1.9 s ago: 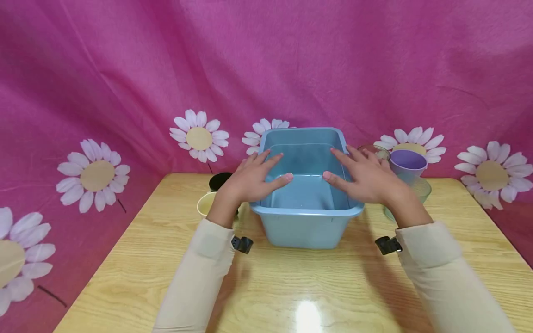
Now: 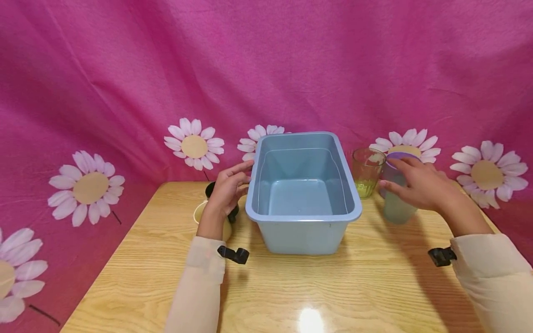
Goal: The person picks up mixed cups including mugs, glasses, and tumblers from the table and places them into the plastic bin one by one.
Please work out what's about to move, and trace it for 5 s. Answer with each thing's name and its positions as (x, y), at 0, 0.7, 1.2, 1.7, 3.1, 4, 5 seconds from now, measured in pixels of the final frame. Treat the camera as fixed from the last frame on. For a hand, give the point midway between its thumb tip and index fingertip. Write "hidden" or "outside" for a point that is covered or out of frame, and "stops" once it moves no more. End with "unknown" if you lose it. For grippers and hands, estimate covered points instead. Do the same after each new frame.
translucent pale blue tumbler: (401, 203) (401, 203) (398, 202) (398, 203) (406, 173) (402, 152) (368, 141)
right hand: (381, 172) (389, 182) (386, 186) (386, 188) (390, 160) (386, 140) (352, 132)

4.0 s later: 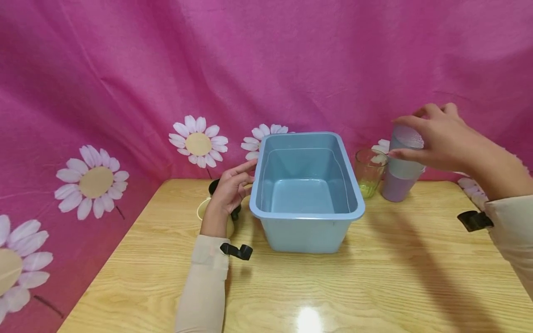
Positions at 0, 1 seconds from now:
translucent pale blue tumbler: (408, 152) (374, 139)
right hand: (390, 141) (357, 132)

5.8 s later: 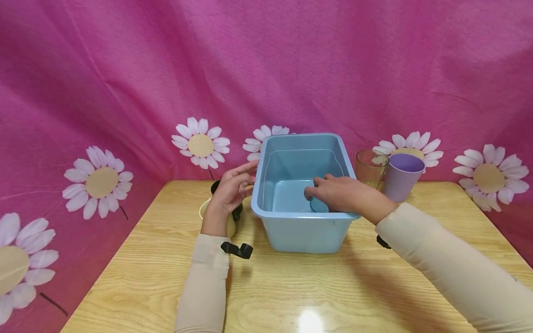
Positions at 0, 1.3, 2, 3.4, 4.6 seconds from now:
right hand: (318, 203) (313, 189) (333, 173) (398, 156) (392, 166)

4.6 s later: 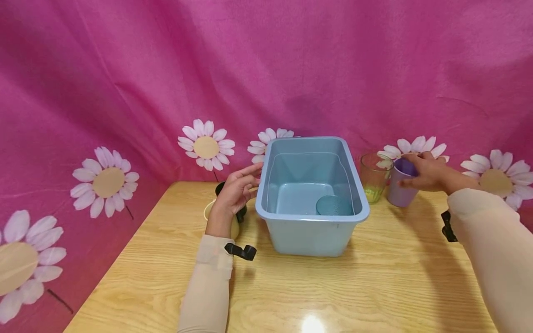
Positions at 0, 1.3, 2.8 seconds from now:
purple plastic cup: (404, 182) (416, 181) (431, 159)
right hand: (398, 170) (409, 167) (418, 143)

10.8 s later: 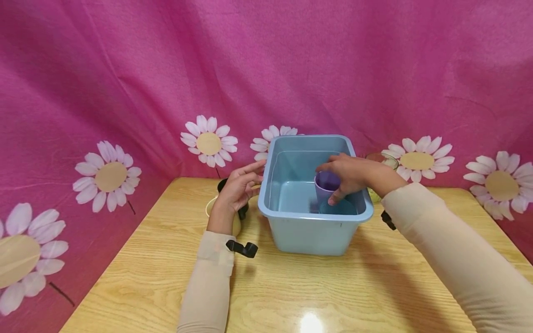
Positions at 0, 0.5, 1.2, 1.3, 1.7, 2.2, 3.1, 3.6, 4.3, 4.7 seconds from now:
right hand: (323, 187) (324, 179) (335, 165) (338, 163) (350, 156) (367, 155) (366, 164) stops

